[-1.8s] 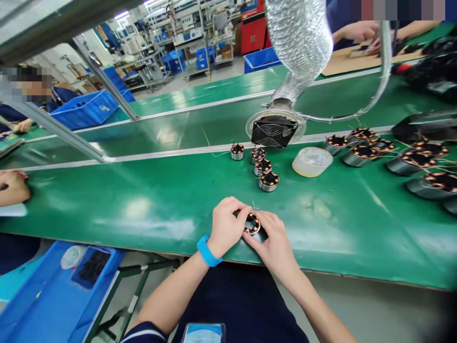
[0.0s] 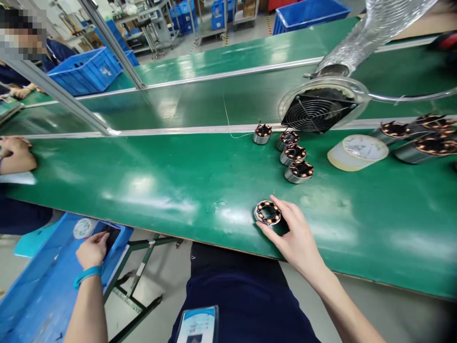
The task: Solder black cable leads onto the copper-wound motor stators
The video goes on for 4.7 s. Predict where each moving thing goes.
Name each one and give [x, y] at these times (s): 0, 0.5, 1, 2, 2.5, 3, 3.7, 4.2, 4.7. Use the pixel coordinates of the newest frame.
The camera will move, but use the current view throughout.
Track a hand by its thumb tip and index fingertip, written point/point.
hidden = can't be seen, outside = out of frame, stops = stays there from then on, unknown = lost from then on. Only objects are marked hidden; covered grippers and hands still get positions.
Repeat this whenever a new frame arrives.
short black wire sleeve: hidden hidden [142, 204] [252, 196] [273, 192] hidden hidden hidden hidden
left hand: [109, 233]/[108, 237] [106, 234]/[106, 238] [137, 211]/[140, 206] [252, 193]/[254, 179] [272, 192]/[276, 187] [280, 194]/[280, 177] [111, 231]/[101, 238] unknown

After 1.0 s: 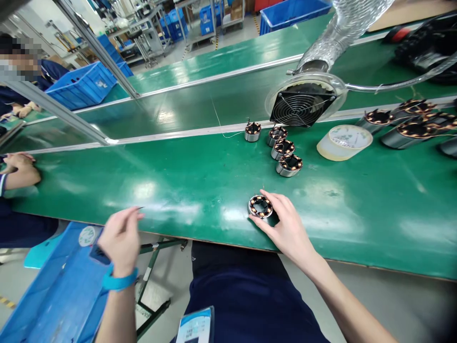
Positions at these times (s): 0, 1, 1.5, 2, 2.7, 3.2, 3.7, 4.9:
short black wire sleeve: [139, 208] [242, 192] [262, 187] hidden hidden hidden hidden hidden
left hand: [135, 214]/[138, 210] [241, 189]/[243, 176] [261, 186]/[264, 181] [268, 187]/[267, 172] [113, 237]/[104, 244] unknown

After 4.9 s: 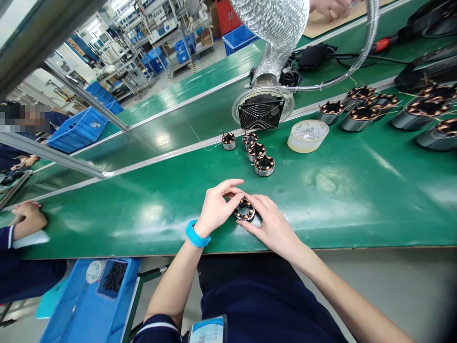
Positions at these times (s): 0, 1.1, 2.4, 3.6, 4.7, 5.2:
left hand: [244, 194]/[245, 182] [238, 190]/[230, 200] [224, 201]/[223, 205] [233, 196]/[229, 205] [239, 198]/[235, 210] [238, 210]/[232, 198]
right hand: [239, 219]/[240, 195] [245, 212]/[244, 193] stops

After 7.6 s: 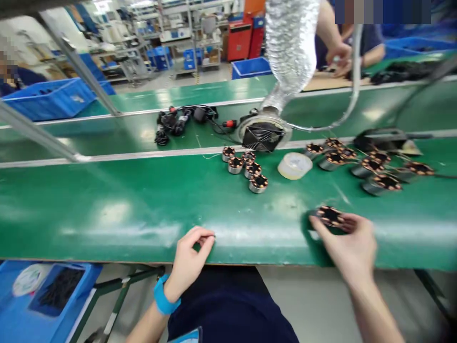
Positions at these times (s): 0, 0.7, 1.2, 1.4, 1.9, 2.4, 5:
copper-wound motor stator: [331, 219] [240, 223] [236, 219] [235, 220] [244, 222] [242, 224] [238, 229]
left hand: [212, 237]/[215, 237] [243, 208]/[239, 210] [248, 206]/[232, 197] [246, 204]/[228, 191] [246, 205]/[230, 184] [243, 206]/[243, 207] [65, 282]/[71, 282]
right hand: [318, 217]/[346, 216] [235, 233]/[242, 213] [227, 232]/[237, 209] [227, 232]/[237, 210] [232, 233]/[238, 213] [236, 231]/[238, 215] [234, 238]/[240, 219]

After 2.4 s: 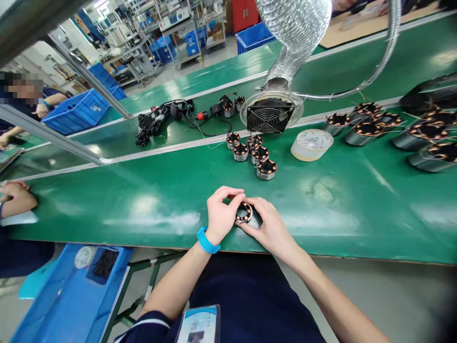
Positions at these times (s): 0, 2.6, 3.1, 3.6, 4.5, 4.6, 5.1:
left hand: [243, 195]/[244, 195] [105, 263]/[110, 264] [103, 269]/[105, 266] [110, 264]/[114, 267] [215, 202]/[222, 197] [216, 204]/[223, 199] [221, 207]/[224, 205]

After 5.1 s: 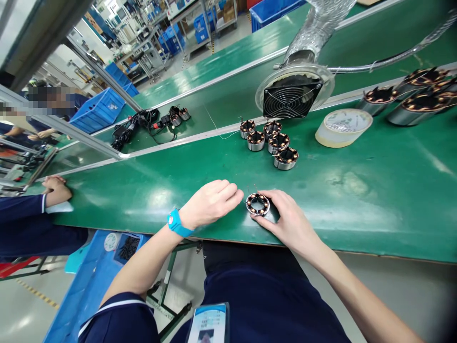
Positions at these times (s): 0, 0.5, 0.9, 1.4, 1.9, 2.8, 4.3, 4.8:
short black wire sleeve: [242, 194] [241, 190] [241, 189] [242, 188] [248, 186] [254, 182] hidden hidden
left hand: [235, 198]/[239, 196] [246, 181]/[253, 175] [247, 179]/[254, 175] [249, 180]/[257, 177] [246, 170]/[247, 169] [254, 178]/[254, 177] [248, 183]/[239, 191] unknown

